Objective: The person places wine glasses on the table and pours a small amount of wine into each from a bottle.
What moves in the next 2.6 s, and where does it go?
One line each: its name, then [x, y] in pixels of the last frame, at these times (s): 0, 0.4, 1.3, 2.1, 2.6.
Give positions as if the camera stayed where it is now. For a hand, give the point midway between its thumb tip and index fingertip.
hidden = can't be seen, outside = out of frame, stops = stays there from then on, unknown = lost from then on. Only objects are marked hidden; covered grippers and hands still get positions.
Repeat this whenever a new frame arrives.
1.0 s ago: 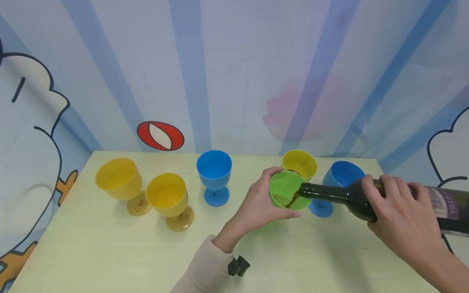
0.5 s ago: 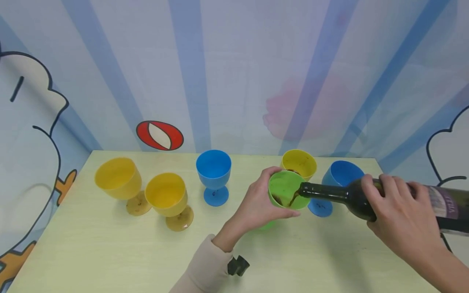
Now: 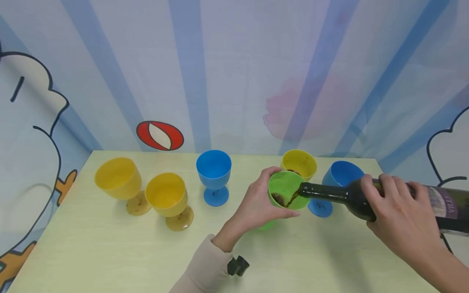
dark green wine bottle: [407, 205] [406, 205] [399, 209] [384, 209] [385, 213]
green plastic goblet: [284, 198] [284, 198] [282, 196] [266, 184] [260, 173]
left hand: [285, 187] [285, 187] [283, 185] [265, 170] [258, 161]

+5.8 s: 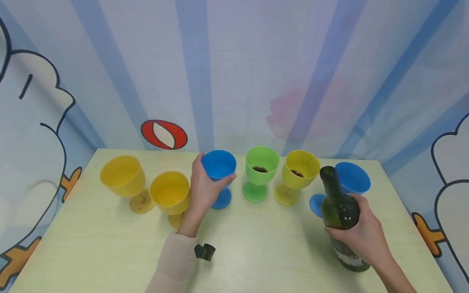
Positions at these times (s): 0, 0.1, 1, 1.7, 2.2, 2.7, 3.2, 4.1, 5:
dark green wine bottle: [344, 222] [343, 222] [338, 226] [342, 229] [354, 233] [365, 228] [373, 224] [379, 221] [383, 217]
blue plastic goblet: [219, 175] [220, 175] [259, 203] [268, 212] stops
left hand: [219, 162] [220, 162] [259, 190] [269, 200] stops
right hand: [328, 206] [328, 206] [323, 210] [323, 217] [327, 219] [331, 217] [335, 215] [338, 212] [338, 210]

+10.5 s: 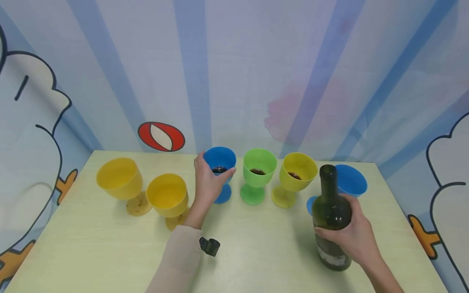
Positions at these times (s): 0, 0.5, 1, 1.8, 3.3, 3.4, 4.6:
golden yellow plastic goblet: [169, 200] [169, 200] [169, 200] [172, 204] [177, 204] [183, 201] [243, 206]
left hand: [220, 158] [219, 155] [202, 161] [173, 182] [179, 189] [185, 187] [244, 193]

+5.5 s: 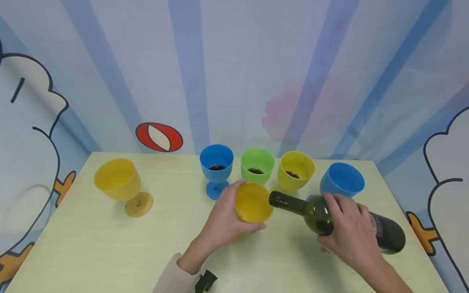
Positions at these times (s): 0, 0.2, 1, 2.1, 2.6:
dark green wine bottle: [339, 221] [345, 219] [358, 211] [364, 205] [368, 203]
right hand: [314, 210] [315, 209] [321, 205] [324, 199] [326, 197]

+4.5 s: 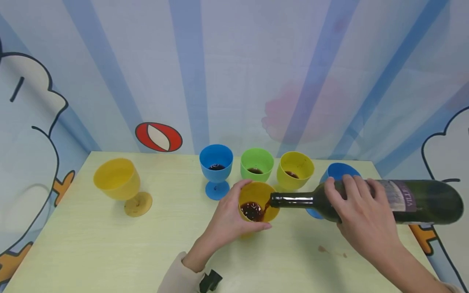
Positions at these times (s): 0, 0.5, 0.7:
dark green wine bottle: [369, 202] [365, 204] [359, 207]

